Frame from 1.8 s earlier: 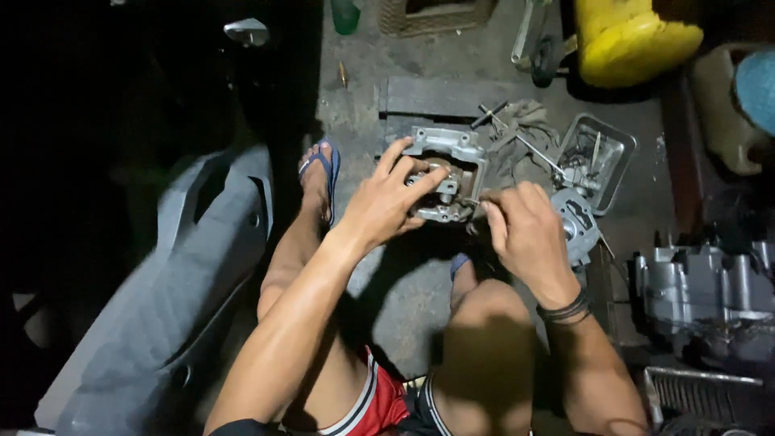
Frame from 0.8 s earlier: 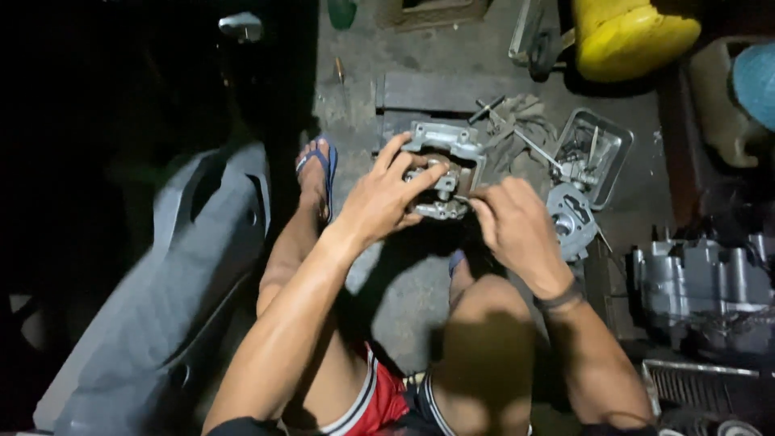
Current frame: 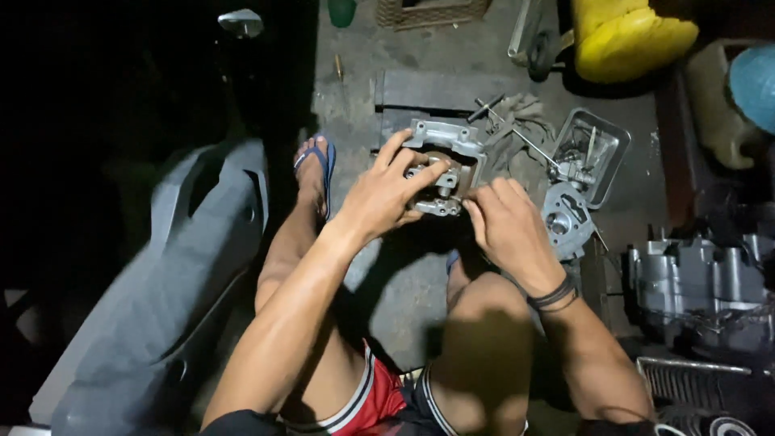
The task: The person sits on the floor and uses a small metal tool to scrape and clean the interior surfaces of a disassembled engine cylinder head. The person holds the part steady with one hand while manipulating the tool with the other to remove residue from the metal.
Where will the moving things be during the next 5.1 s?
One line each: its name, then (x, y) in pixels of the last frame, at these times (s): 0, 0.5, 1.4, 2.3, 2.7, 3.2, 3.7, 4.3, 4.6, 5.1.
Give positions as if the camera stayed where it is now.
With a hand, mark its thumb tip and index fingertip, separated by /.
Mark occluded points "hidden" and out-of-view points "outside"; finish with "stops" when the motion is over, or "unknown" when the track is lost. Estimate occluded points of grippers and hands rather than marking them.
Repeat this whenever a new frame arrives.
small metal scraping tool: (464, 197) (468, 198) (498, 185) (485, 191) (492, 189) (484, 188) (500, 178) (489, 181) stops
right hand: (465, 201)/(471, 198) (471, 200)/(480, 199) (495, 182)/(490, 177) (479, 190)/(473, 186) (489, 186)/(483, 185) (474, 188)/(471, 185) (497, 179)/(488, 177) (483, 180)/(476, 186) (472, 186)/(466, 192) (479, 184)/(470, 180)

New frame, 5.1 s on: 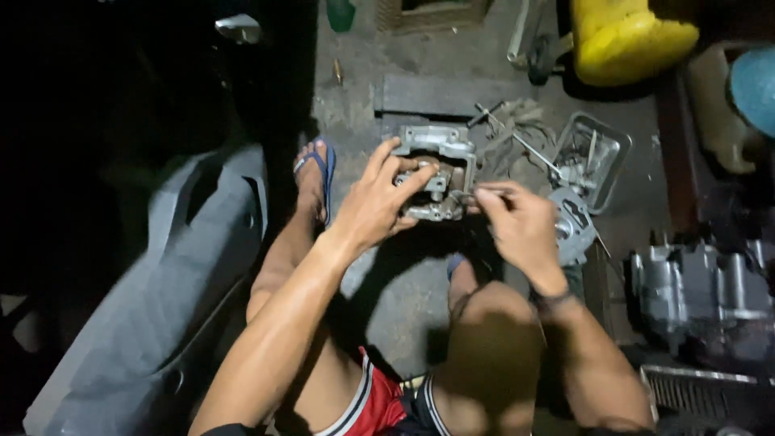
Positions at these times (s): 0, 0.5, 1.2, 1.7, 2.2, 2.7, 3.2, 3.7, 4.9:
small metal scraping tool: (487, 193) (476, 200) (471, 194) (474, 197) (468, 198) (481, 197) (472, 198) (473, 203) (567, 201)
left hand: (412, 222)/(433, 168) (413, 224)/(431, 174) (415, 231)/(424, 179) (413, 224)/(420, 174) (419, 223)/(424, 171) (413, 223)/(422, 169) (418, 219)/(424, 169) (417, 223)/(425, 171) (405, 232)/(421, 184)
right hand: (481, 193)/(472, 189) (466, 203)/(464, 198) (463, 194)/(461, 191) (470, 199)/(466, 193) (457, 202)/(456, 195) (476, 200)/(471, 191) (463, 202)/(461, 195) (462, 207)/(462, 200) (557, 201)/(564, 185)

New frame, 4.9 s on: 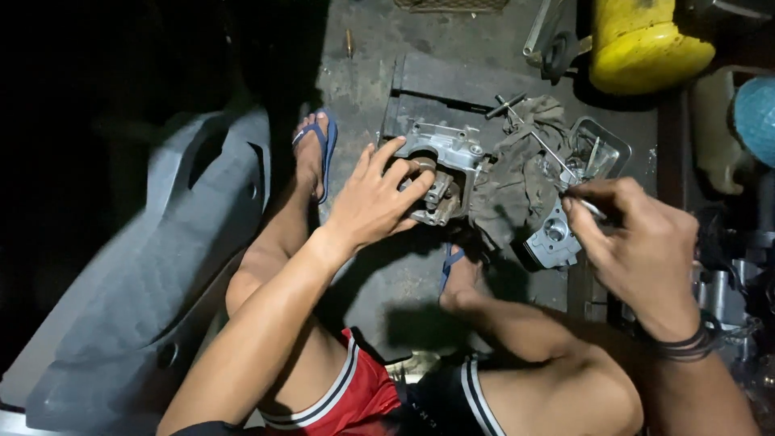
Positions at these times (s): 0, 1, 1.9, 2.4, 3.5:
aluminum engine cylinder head: (438, 174) (438, 159) (438, 157) (437, 159) (433, 164)
small metal scraping tool: (586, 205) (467, 148) (474, 140) (469, 145) (462, 151)
left hand: (406, 221)/(430, 172) (427, 201)/(442, 143) (428, 199)/(442, 144) (428, 200)/(441, 144) (421, 206)/(439, 150)
right hand: (576, 204)/(585, 188) (479, 156)/(480, 155) (480, 151)/(494, 150) (478, 154)/(487, 156) (476, 151)/(486, 155)

